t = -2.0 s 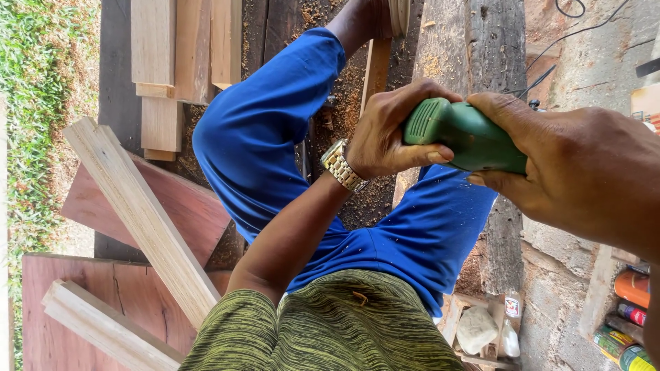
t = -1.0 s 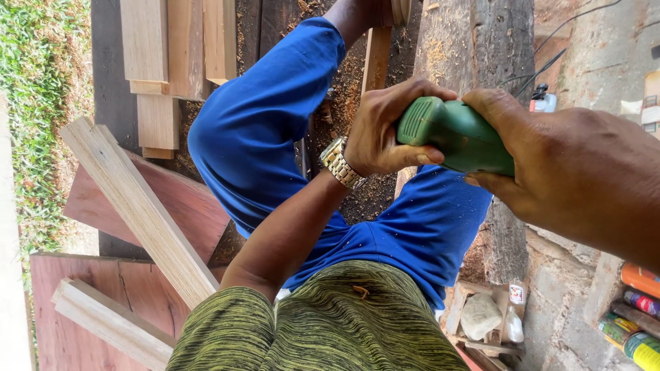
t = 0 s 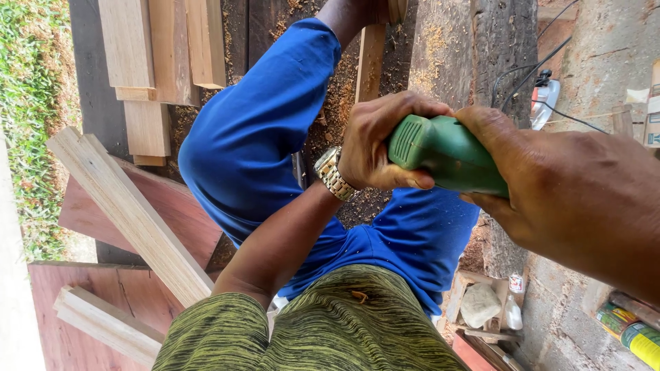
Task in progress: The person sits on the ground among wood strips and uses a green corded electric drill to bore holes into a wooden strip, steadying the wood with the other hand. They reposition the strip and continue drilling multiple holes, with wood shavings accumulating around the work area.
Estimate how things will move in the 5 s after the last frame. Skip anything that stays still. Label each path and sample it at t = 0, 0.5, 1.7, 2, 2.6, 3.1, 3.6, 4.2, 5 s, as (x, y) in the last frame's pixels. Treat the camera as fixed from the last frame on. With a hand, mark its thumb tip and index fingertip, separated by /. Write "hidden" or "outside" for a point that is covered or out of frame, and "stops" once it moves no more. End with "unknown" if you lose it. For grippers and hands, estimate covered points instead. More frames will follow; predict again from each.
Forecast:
green corded electric drill: (445, 154) (444, 152) (432, 147) (497, 162) (522, 156) (464, 157) (464, 151) (463, 151) (467, 142)
left hand: (434, 190)/(439, 110) (434, 190)/(437, 108) (425, 178)/(424, 107) (424, 196)/(470, 77) (370, 179)/(360, 177) (435, 206)/(454, 96) (447, 192)/(457, 110) (449, 188)/(455, 111) (453, 179)/(456, 103)
right hand: (470, 203)/(464, 123) (465, 196)/(459, 121) (464, 196)/(450, 114) (526, 210)/(521, 114) (561, 213)/(574, 125) (485, 208)/(483, 116) (473, 205)/(466, 112) (473, 205)/(464, 114) (481, 197)/(474, 108)

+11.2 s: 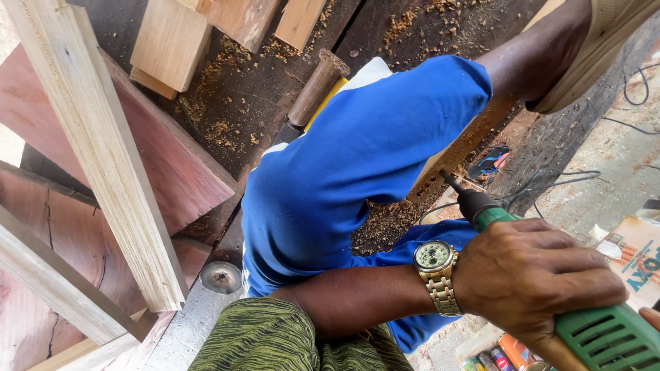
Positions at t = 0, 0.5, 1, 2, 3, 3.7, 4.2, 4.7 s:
green corded electric drill: (567, 304) (567, 295) (575, 306) outside outside outside outside outside
left hand: outside/(608, 290) outside/(594, 285) outside/(579, 285) outside/(651, 354) outside/(626, 356) outside/(627, 358) outside/(630, 338) outside/(653, 335)

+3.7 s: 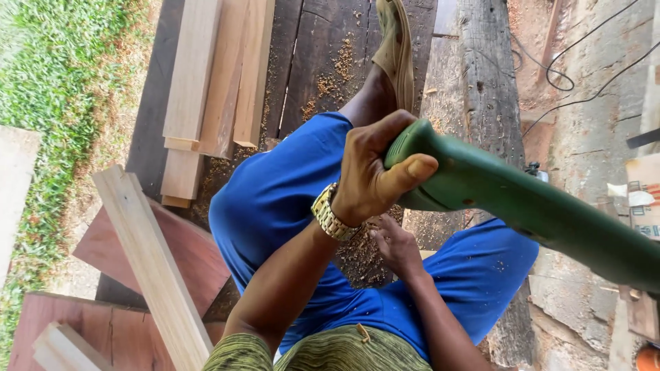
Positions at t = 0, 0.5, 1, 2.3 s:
green corded electric drill: (469, 180) (464, 156) (489, 169) (477, 175)
left hand: (433, 165)/(420, 144) (437, 139)/(422, 137) (481, 162)/(469, 140) (468, 172)/(460, 148)

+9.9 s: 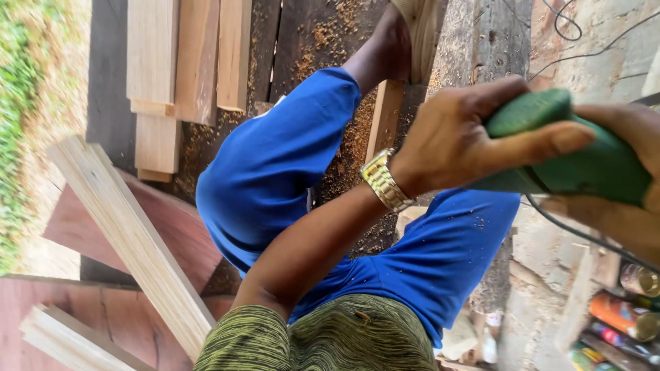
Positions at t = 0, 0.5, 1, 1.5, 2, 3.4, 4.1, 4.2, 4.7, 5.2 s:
green corded electric drill: (557, 155) (544, 169) (538, 163) (518, 178) (507, 179) (482, 190) (466, 230) (479, 251) (496, 274) (449, 284)
left hand: (557, 153)/(549, 98) (571, 159)/(536, 128) (560, 151)/(524, 124) (528, 177)/(500, 148) (521, 178)/(491, 149) (492, 199)/(476, 160) (477, 253)/(463, 200) (469, 178)/(468, 137) (397, 49)/(403, 13) (352, 232)/(350, 213)

